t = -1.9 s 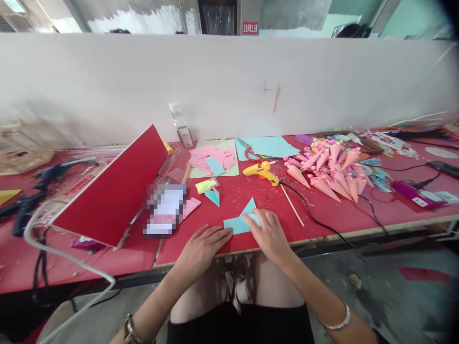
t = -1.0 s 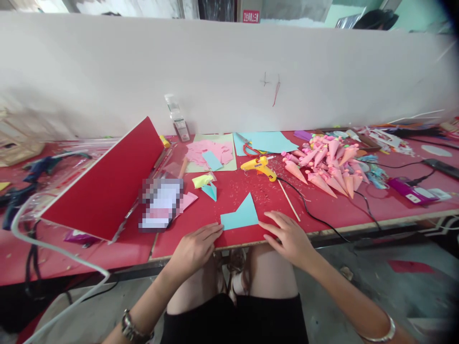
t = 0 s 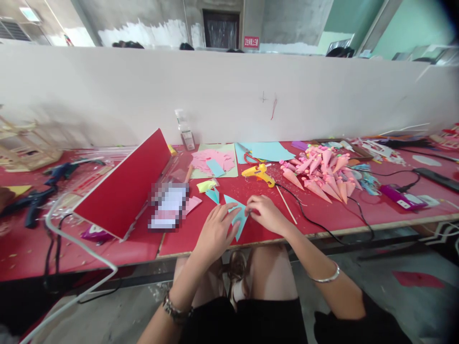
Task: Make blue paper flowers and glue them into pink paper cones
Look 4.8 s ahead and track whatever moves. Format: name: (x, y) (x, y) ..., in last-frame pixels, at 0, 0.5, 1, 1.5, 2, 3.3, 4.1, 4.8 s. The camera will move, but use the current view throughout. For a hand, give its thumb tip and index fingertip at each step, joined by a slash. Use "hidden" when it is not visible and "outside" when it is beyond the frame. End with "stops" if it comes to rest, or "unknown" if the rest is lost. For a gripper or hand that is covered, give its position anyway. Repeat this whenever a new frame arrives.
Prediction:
blue folding paper: (238, 214) (245, 215) (251, 217) (251, 218) (252, 220) (246, 218) stops
blue paper strip: hidden hidden hidden hidden hidden (235, 177) (215, 165) (217, 160)
left hand: (237, 222)/(241, 210) (243, 227)/(244, 215) (244, 215)/(246, 203) (244, 214)/(246, 203) (244, 214)/(246, 202) (240, 217)/(241, 201) (237, 222)/(240, 198) (235, 214)/(235, 196)
right hand: (252, 213)/(246, 216) (258, 202)/(251, 207) (257, 205)/(255, 201) (258, 210)/(254, 209) (256, 216)/(257, 209) (242, 179)/(236, 172) (225, 167)/(218, 166) (270, 229)/(248, 224)

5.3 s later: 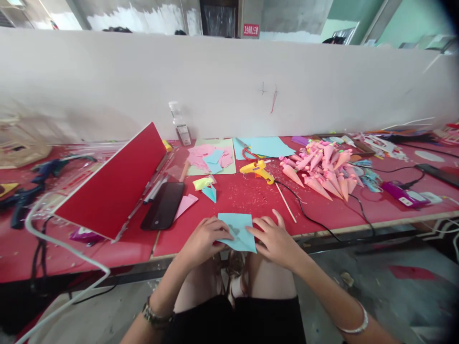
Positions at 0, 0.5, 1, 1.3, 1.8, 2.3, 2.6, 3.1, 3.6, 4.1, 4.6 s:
blue folding paper: (237, 231) (231, 235) (234, 225) stops
left hand: (225, 242)/(236, 238) (212, 245)/(222, 238) (222, 242)/(225, 236) (222, 235)/(219, 238) (220, 229)/(212, 238) (218, 229)/(212, 237) (217, 232)/(217, 227) (214, 237)/(229, 223) (212, 236)/(226, 220) (214, 238)/(227, 220) (213, 237)/(223, 214)
right hand: (254, 243)/(245, 230) (249, 238)/(241, 235) (252, 231)/(250, 234) (247, 224)/(250, 228) (246, 220)/(251, 224) (246, 218)/(252, 223) (246, 217)/(251, 223) (246, 217)/(250, 221) (221, 259)/(215, 238) (254, 243)/(250, 228) (261, 234)/(259, 225)

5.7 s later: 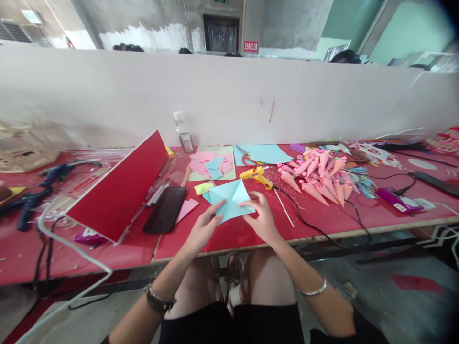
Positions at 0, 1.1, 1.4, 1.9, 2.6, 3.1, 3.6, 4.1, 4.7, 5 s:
blue folding paper: (229, 200) (230, 203) (232, 205) (234, 208) (234, 212) (234, 220) (228, 215) (227, 213) (229, 215) (235, 211)
left hand: (223, 214)/(225, 201) (230, 213)/(229, 212) (233, 216)/(232, 217) (235, 218)/(233, 223) (235, 226)/(235, 219) (236, 223)/(238, 221) (232, 220)/(231, 223) (228, 216)/(229, 226) (232, 219)/(228, 232) (231, 218)/(228, 231)
right hand: (246, 213)/(240, 207) (240, 212)/(238, 206) (240, 213)/(238, 213) (238, 217)/(234, 215) (235, 221)/(230, 217) (234, 225)/(229, 220) (239, 215)/(237, 215) (237, 219)/(242, 220) (236, 219)/(237, 223) (242, 212)/(243, 218)

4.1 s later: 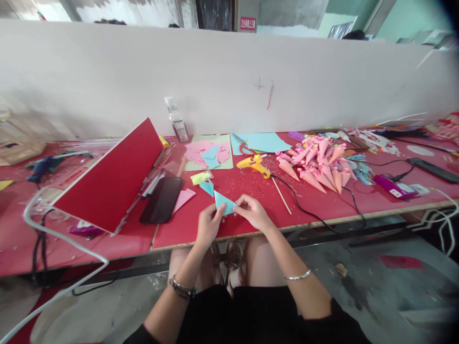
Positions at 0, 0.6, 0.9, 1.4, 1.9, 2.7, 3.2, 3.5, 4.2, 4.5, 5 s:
blue folding paper: (224, 203) (226, 205) (231, 200) (226, 206) (231, 211) (228, 211) (225, 202) (229, 206) (236, 211) (233, 210) (232, 207)
left hand: (224, 205)/(226, 216) (229, 208)/(225, 221) (228, 207)/(225, 220) (230, 209)/(227, 217) (233, 213)/(226, 225) (231, 211)/(228, 225) (219, 204)/(220, 219) (222, 206)/(221, 220) (235, 214)/(229, 226) (228, 210)/(222, 224) (229, 213)/(232, 223)
right hand: (234, 208)/(239, 209) (232, 208)/(234, 212) (238, 201)/(240, 207) (233, 208)/(236, 212) (234, 209)/(237, 216) (230, 220)/(232, 224) (233, 212)/(232, 210) (234, 218)/(227, 204) (235, 209)/(237, 203) (239, 205)/(233, 199) (234, 211)/(235, 215)

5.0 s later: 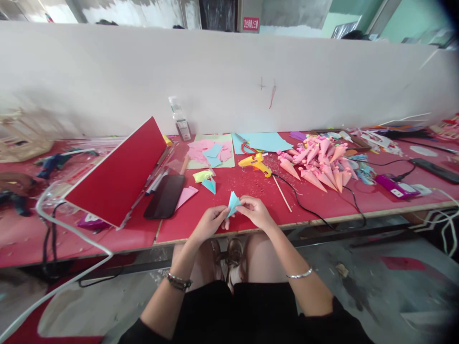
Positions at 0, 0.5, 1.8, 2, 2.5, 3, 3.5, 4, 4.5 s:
blue folding paper: (233, 204) (235, 205) (239, 213) (233, 204) (232, 204) (233, 200) (238, 199) (236, 197) (224, 185)
left hand: (231, 209)/(233, 219) (238, 215)/(236, 224) (236, 219)/(227, 230) (231, 213)/(227, 223) (232, 213)/(228, 222) (230, 212)/(229, 218) (232, 214)/(232, 204) (230, 209)/(226, 198) (214, 189)/(207, 182)
right hand: (236, 208)/(236, 211) (237, 205)/(239, 200) (237, 200)/(237, 216) (232, 209)/(237, 219) (234, 204)/(237, 221) (233, 207)/(232, 200) (235, 205)/(236, 190) (234, 204)/(233, 187) (228, 192)/(222, 186)

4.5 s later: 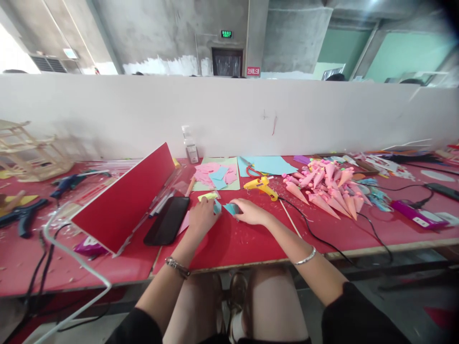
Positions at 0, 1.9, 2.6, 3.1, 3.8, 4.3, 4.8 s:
blue folding paper: (231, 208) (239, 206) (241, 192) (232, 189) (239, 189) stops
wooden stick: (290, 219) (283, 206) (299, 216) (240, 191) (254, 196) stops
left hand: (220, 212)/(214, 205) (229, 192)/(228, 191) (235, 196)/(235, 197) (223, 187)/(228, 194) (234, 192)/(237, 185) (232, 192)/(235, 196) (234, 193)/(233, 201)
right hand: (235, 215)/(229, 209) (286, 214)/(288, 211) (306, 222)/(305, 224) (244, 193)/(242, 196) (242, 196)/(243, 195) (242, 197)/(242, 200) (241, 198)/(241, 199)

